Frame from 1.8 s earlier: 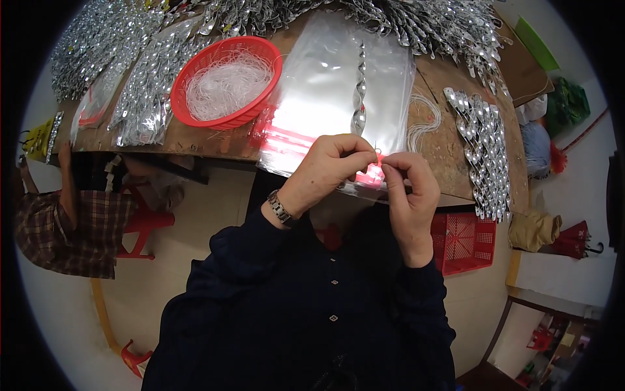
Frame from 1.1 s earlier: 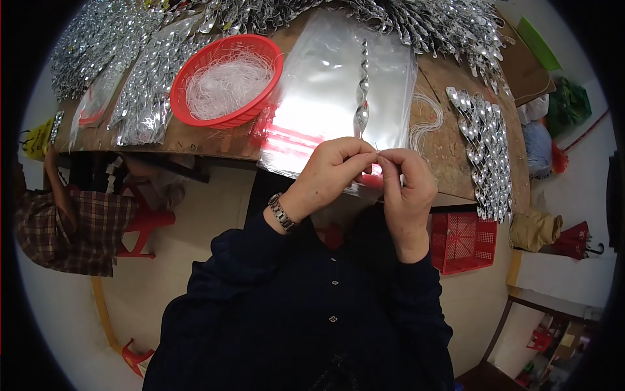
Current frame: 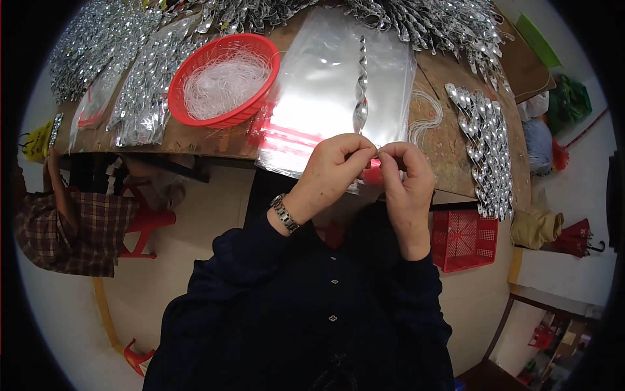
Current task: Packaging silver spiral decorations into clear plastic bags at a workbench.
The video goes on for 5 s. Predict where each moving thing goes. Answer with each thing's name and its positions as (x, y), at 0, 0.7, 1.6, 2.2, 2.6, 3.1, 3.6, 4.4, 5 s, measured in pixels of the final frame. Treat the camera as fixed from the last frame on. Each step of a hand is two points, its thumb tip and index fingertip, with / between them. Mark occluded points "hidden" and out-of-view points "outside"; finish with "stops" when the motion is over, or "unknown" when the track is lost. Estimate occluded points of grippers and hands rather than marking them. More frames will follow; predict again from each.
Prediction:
silver spiral decoration: (361, 96) (362, 96) (361, 96) (354, 93) (362, 93) (359, 95) (356, 92) (366, 91) (496, 114)
thin white string: (378, 150) (377, 149) (382, 151) (403, 147) (396, 155) (397, 153) (389, 155) (383, 170) hidden
left hand: (369, 152)/(373, 154) (368, 152)/(373, 154) (374, 154)/(379, 157) (360, 146)/(363, 151) (381, 156)/(384, 161) (376, 156)/(378, 159) (364, 150)/(366, 151) (354, 170)/(357, 175) (356, 165)/(374, 162)
right hand: (387, 155)/(386, 153) (385, 153)/(386, 151) (393, 151)/(388, 150) (465, 146)/(464, 140) (424, 144)/(424, 137) (431, 145)/(432, 138) (440, 147)/(441, 140) (368, 114)/(366, 107) (509, 139)/(509, 133)

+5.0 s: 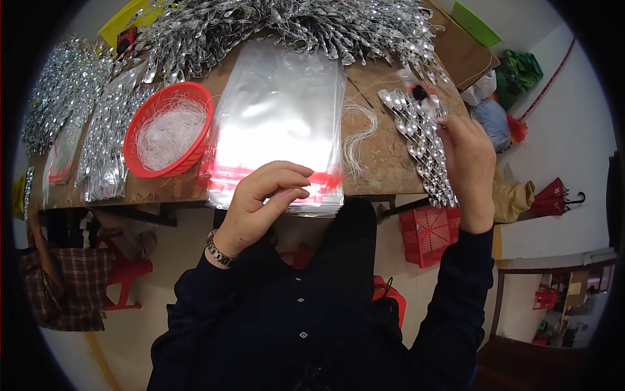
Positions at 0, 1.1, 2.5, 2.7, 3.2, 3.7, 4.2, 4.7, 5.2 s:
silver spiral decoration: (428, 109) (410, 133) hidden hidden hidden hidden hidden hidden hidden
silver spiral decoration: hidden hidden hidden hidden hidden (268, 58) (285, 145) (313, 160) (253, 164)
left hand: (293, 190)/(309, 184) (296, 182)/(304, 183) (230, 54)/(235, 50) (230, 52)/(231, 54) (226, 54)/(227, 54) (246, 74)/(247, 68) (282, 221)/(285, 213) (309, 223)/(307, 158) (252, 188)/(256, 134)
right hand: (445, 130)/(444, 125) (404, 132)/(409, 126) (336, 208)/(331, 201) (334, 212)/(329, 204) (330, 213)/(327, 206) (334, 201)/(329, 188) (298, 184)/(297, 148) (310, 179)/(300, 160) (317, 179)/(311, 152)

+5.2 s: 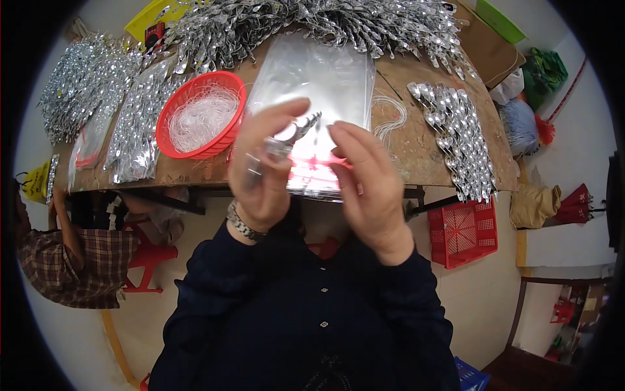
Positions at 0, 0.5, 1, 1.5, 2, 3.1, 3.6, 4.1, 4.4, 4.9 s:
silver spiral decoration: (285, 139) (258, 147) (313, 168) (325, 170) (344, 179) (356, 190) stops
thin white string: hidden hidden (382, 152) (397, 150) (394, 167) (380, 172) stops
left hand: (284, 161)/(289, 112) (223, 118)/(273, 99) (327, 165)/(332, 158) (333, 160)/(345, 164) (348, 170)/(361, 174) (360, 193)/(366, 186) (364, 198)/(366, 191) (364, 197)/(365, 190) unknown
right hand: (347, 162)/(341, 135) (396, 164)/(395, 158) (386, 162)/(387, 158) (411, 150)/(407, 149) (402, 169)/(403, 155) (385, 181)/(389, 158) stops

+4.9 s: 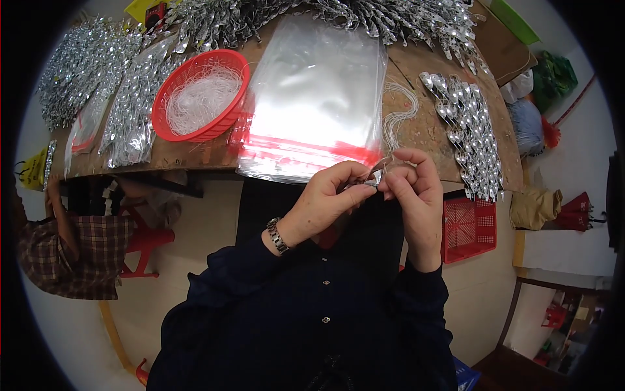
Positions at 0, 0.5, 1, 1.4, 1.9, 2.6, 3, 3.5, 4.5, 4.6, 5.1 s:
silver spiral decoration: (361, 183) (359, 190) (363, 196) (365, 197) (368, 204) (416, 188) (400, 171) (366, 100) (325, 99) stops
thin white string: (388, 166) (390, 169) (388, 174) (386, 177) (383, 192) (393, 203) (422, 182) (384, 167) (348, 168) (349, 168) (352, 158)
left hand: (368, 190)/(373, 179) (371, 201)/(375, 183) (368, 185)/(377, 180) (375, 180)/(380, 177) (371, 189)/(376, 192) (359, 199)/(362, 192) (374, 174)/(380, 172) (361, 148)/(367, 149) (288, 102)/(294, 102) (288, 102)/(295, 101) (324, 132)/(327, 134)
right hand: (392, 174)/(395, 152) (395, 174)/(395, 159) (392, 183)/(392, 173) (386, 188)/(386, 182) (389, 197)/(391, 194) (456, 193)/(465, 183) (471, 165)/(471, 163) (396, 163)/(401, 158) (396, 205)/(392, 194) (394, 201)/(392, 190) (382, 166)/(380, 162)

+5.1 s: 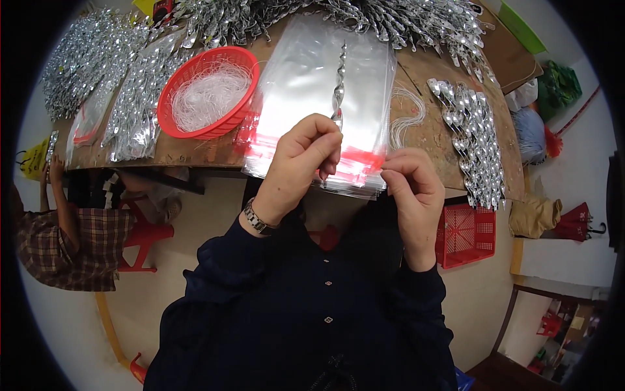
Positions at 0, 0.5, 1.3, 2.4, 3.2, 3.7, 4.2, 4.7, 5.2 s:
silver spiral decoration: (338, 100) (335, 97) (334, 99) (333, 98) (333, 98) (333, 99) (333, 99) (332, 98) (324, 100)
thin white string: (359, 162) (353, 155) (354, 159) (366, 155) (370, 154) (373, 165) (371, 165) (367, 153) (363, 155)
left hand: (333, 135)/(336, 138) (341, 147)/(345, 137) (348, 155)/(350, 145) (352, 154)/(362, 144) (357, 161)/(363, 161) (362, 166)/(362, 168) (363, 165)/(365, 170) (354, 154)/(356, 157) (351, 157)/(357, 156)
right hand: (388, 171)/(387, 168) (362, 166)/(361, 149) (359, 169)/(357, 157) (376, 159)/(375, 156) (392, 147)/(379, 145) (385, 164)/(380, 143) (383, 164)/(384, 163) (390, 160)/(387, 164) (369, 172)/(370, 171)

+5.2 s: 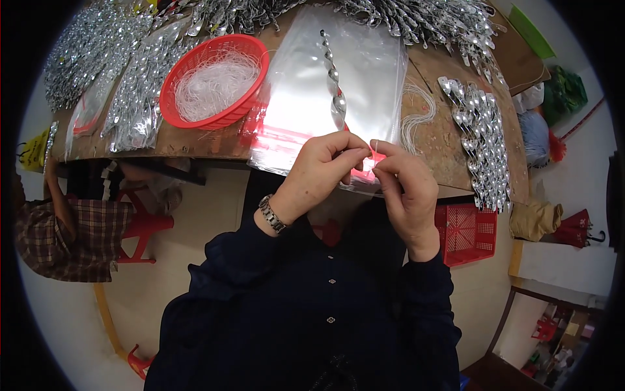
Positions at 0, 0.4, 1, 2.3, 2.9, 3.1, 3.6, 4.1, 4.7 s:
left hand: (363, 153)/(369, 152) (367, 159)/(372, 157) (363, 155)/(370, 160) (369, 158)/(373, 164) (369, 161)/(374, 168) (367, 163)/(371, 168) (366, 162)/(369, 165) (368, 157)/(373, 163) (368, 165)/(370, 167)
right hand: (381, 170)/(382, 168) (376, 177)/(376, 171) (383, 165)/(385, 162) (386, 167)/(387, 164) (385, 164)/(385, 162) (384, 163)/(386, 163) (382, 162)/(384, 161) (385, 158)/(378, 156) (385, 156)/(379, 156)

